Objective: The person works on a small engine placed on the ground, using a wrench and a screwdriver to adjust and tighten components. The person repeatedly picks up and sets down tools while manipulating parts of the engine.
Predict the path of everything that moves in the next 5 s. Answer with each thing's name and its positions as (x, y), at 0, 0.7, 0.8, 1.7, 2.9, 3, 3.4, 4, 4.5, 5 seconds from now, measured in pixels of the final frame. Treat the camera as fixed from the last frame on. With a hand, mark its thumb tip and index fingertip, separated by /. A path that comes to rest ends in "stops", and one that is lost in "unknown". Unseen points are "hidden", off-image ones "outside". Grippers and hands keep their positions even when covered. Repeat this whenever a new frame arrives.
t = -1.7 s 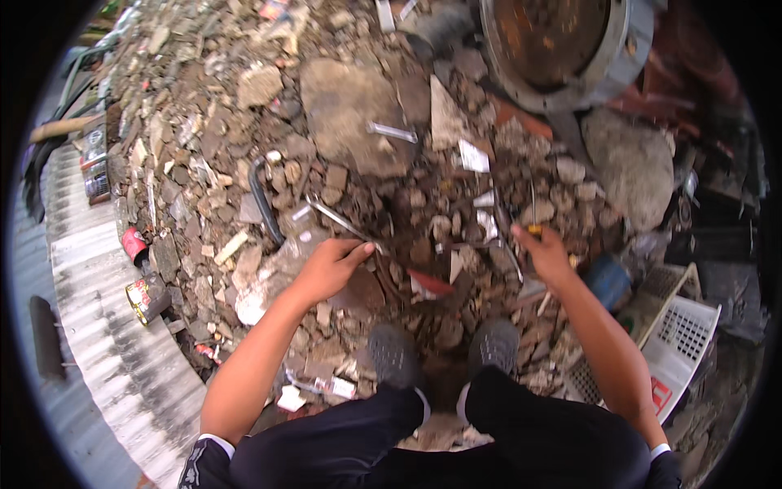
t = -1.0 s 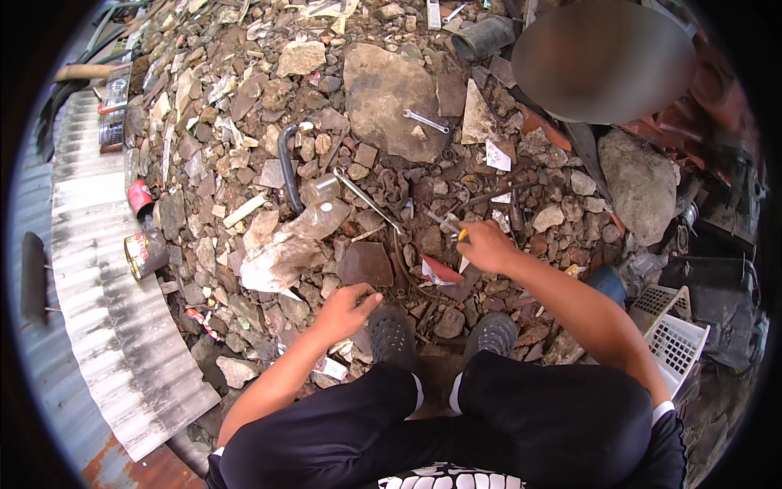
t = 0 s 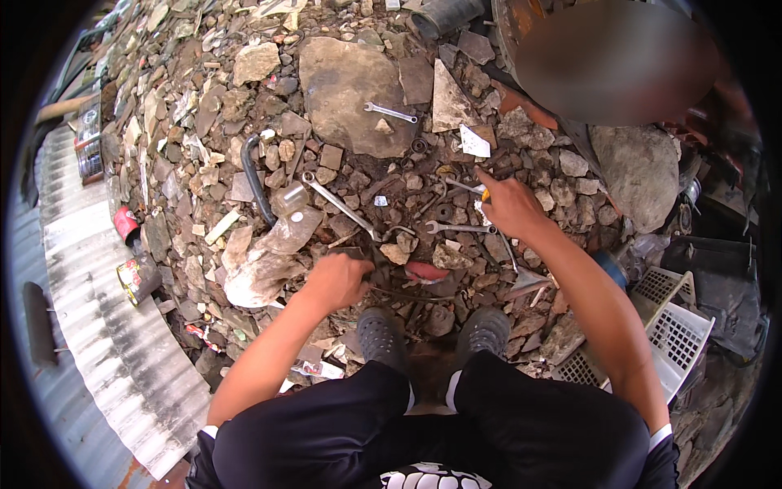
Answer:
yellow-handled screwdriver: (480, 192) (460, 252) (457, 266) (471, 260) (663, 280) (663, 276) (499, 297) (516, 307) (648, 316) hidden
left hand: (368, 282)/(366, 264) (393, 241)/(392, 207) (400, 238)/(401, 201) (403, 258)/(409, 255) (554, 190)/(534, 208) (551, 204)/(555, 223) (472, 252)/(515, 255) (489, 225)/(518, 241) (496, 231)/(519, 276) unknown
right hand: (486, 207)/(482, 174) (465, 263)/(452, 234) (463, 278)/(450, 251) (461, 272)/(466, 251) (607, 339)/(575, 307) (602, 329)/(574, 307) (497, 328)/(508, 290) (514, 321)/(526, 291) (594, 330)/(574, 292) unknown

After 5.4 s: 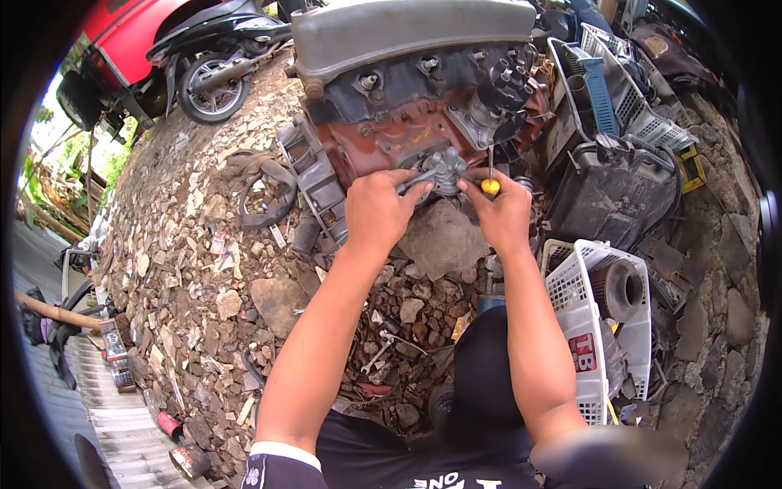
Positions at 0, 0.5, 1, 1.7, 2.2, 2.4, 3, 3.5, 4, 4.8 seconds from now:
left hand: (430, 187)/(412, 176) (434, 185)/(418, 178) (435, 186)/(422, 175) (437, 183)/(419, 175) (436, 184)/(421, 176) (434, 183)/(418, 176) (435, 184)/(420, 177) (436, 183)/(418, 171) (436, 182)/(417, 171) (413, 170)/(413, 175)

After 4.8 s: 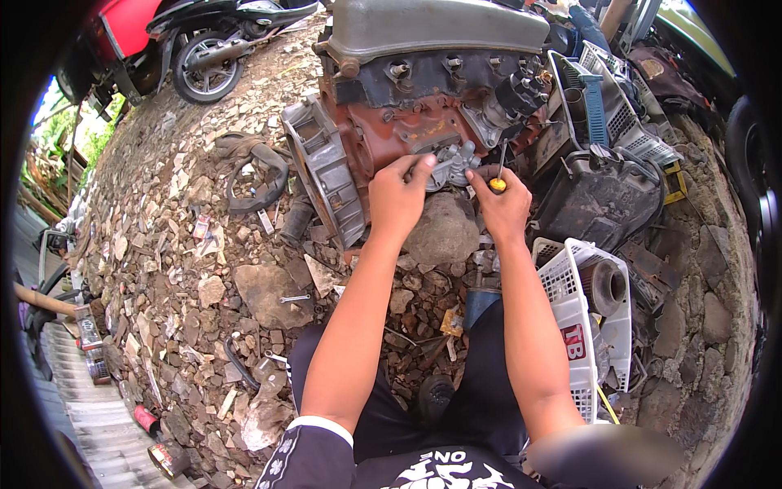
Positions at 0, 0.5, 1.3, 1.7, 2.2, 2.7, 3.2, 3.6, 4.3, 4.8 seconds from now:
yellow-handled screwdriver: (499, 181) (501, 183) (504, 188) (450, 245) (509, 183) (482, 179) (478, 176) (481, 182) stops
small metal bolts: hidden (398, 232) (406, 246) (413, 256) (424, 250) hidden hidden hidden hidden hidden
left hand: (428, 159)/(424, 165) (371, 193)/(416, 192) (376, 208)/(432, 205) (383, 215)/(437, 219) (412, 215)/(440, 219) (406, 216)/(425, 226) (402, 216)/(426, 221) (391, 212)/(415, 217) stops
right hand: (473, 175)/(482, 177) (474, 174)/(483, 175) (471, 184)/(482, 179) (434, 255)/(436, 236) (475, 180)/(476, 183) (459, 173)/(468, 173) (456, 167)/(468, 166) (462, 176)/(473, 170) stops

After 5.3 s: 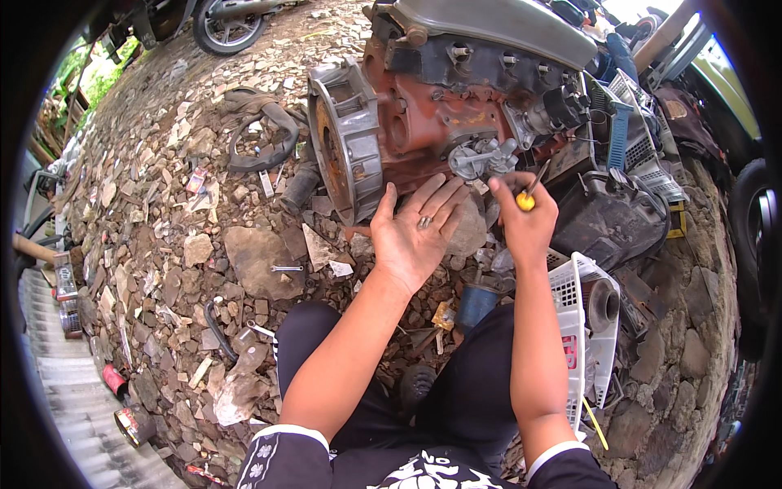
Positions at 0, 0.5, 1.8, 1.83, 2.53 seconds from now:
yellow-handled screwdriver: (527, 198) (466, 237) (492, 231) (493, 232) (507, 235)
left hand: (393, 183)/(442, 177) (383, 190)/(446, 190) (444, 238)/(444, 235) (445, 238)/(444, 235) (452, 233)/(451, 228)
right hand: (489, 185)/(499, 182) (440, 247)/(449, 225) (452, 241)/(454, 237) (452, 241)/(454, 237) (463, 240)/(462, 230)

